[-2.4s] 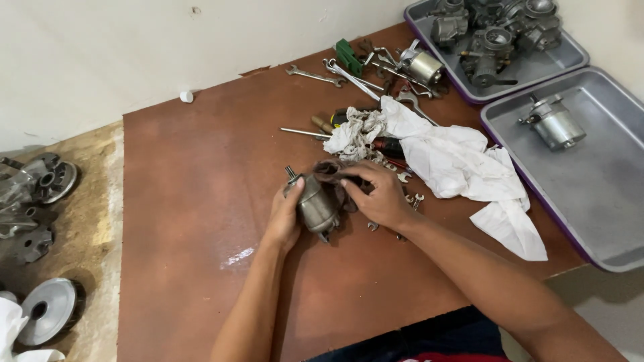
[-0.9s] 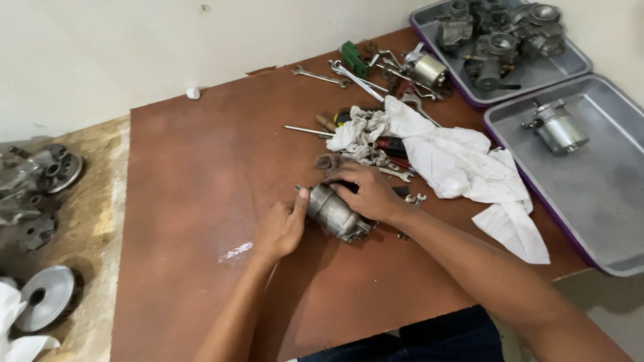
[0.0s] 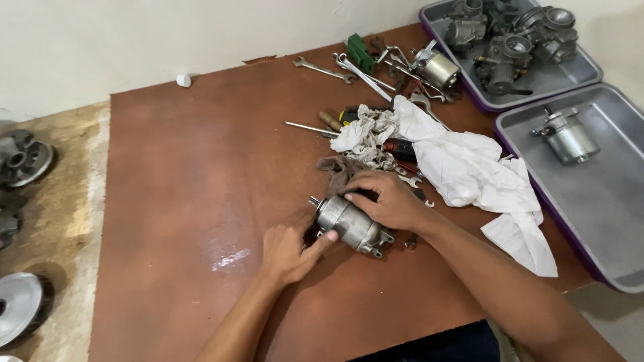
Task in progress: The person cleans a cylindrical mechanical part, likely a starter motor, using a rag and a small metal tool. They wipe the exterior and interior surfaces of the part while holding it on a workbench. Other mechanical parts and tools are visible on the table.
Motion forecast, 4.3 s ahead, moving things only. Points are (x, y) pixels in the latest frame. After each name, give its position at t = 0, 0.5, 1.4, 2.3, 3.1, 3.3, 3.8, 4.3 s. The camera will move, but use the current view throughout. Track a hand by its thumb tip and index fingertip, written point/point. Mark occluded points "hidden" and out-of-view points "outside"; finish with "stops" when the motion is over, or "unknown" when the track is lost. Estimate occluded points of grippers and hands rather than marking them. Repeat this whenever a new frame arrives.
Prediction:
cylindrical metal starter motor: (350, 224) (350, 228) (350, 232) (351, 232) (352, 237) stops
thin dark curved strip tool: (360, 194) (362, 200) (366, 209) hidden hidden hidden hidden hidden
left hand: (332, 234)/(315, 232) (341, 237)/(315, 226) (344, 237)/(310, 197) (343, 237)/(324, 204) stops
right hand: (351, 195)/(341, 191) (352, 197)/(342, 196) (353, 202)/(342, 201) (355, 216)/(340, 210) (343, 196)/(325, 201) (352, 201)/(336, 204) (344, 205)/(323, 205) (349, 209)/(322, 209)

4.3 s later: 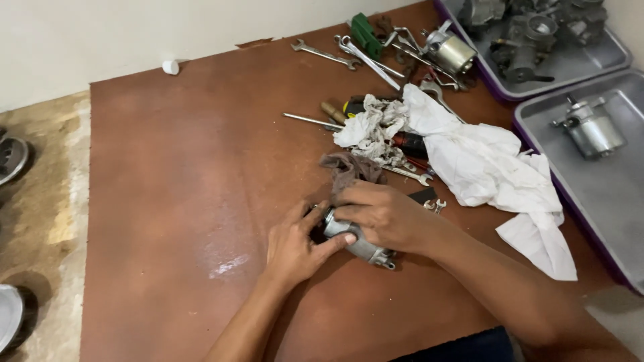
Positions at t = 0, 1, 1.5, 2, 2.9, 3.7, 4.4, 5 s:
cylindrical metal starter motor: (357, 239) (359, 239) (359, 237) (359, 239) (358, 246) (348, 245) (333, 236) (330, 235)
brown rag: (351, 170) (351, 170) (351, 170) (351, 170) (371, 184) (360, 251) (333, 223) (332, 222)
left hand: (349, 240)/(327, 204) (349, 240)/(327, 205) (349, 241)/(326, 206) (347, 252)/(329, 208) (343, 262)/(333, 215) stops
right hand: (357, 212)/(327, 212) (362, 214)/(334, 215) (355, 201)/(337, 209) (380, 184)/(373, 187) (366, 189)/(368, 174) (377, 268)/(355, 229) (331, 244)/(322, 204) (330, 239)/(332, 203)

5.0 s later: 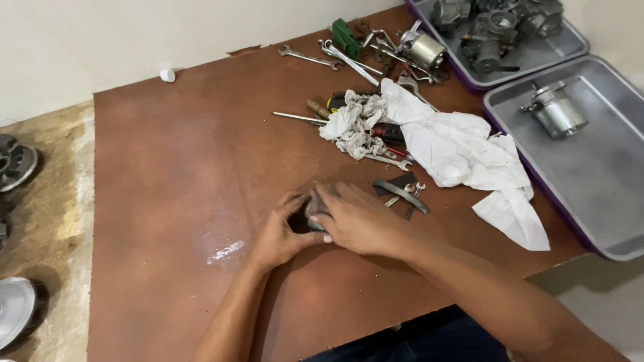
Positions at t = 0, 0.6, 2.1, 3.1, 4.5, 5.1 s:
cylindrical metal starter motor: (320, 219) (318, 219) (343, 227) (343, 224) (337, 224) (336, 225)
brown rag: (320, 204) (316, 202) (348, 147) stops
thin dark curved strip tool: (401, 194) (401, 194) hidden (356, 196) (342, 202) hidden
right hand: (319, 220)/(320, 189) (318, 216)/(321, 186) (345, 150)/(339, 139) (351, 200)/(342, 193) (330, 201)/(324, 200) (324, 206)/(314, 207)

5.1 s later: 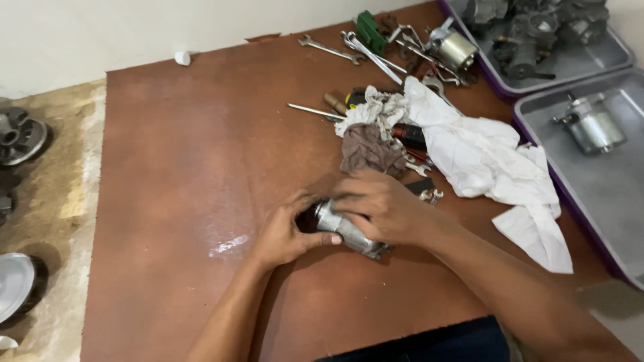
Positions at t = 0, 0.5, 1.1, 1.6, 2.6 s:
right hand: (341, 208)/(330, 208) (340, 216)/(339, 214) (326, 213)/(327, 213) (339, 218)/(339, 215) (348, 222)/(334, 214)

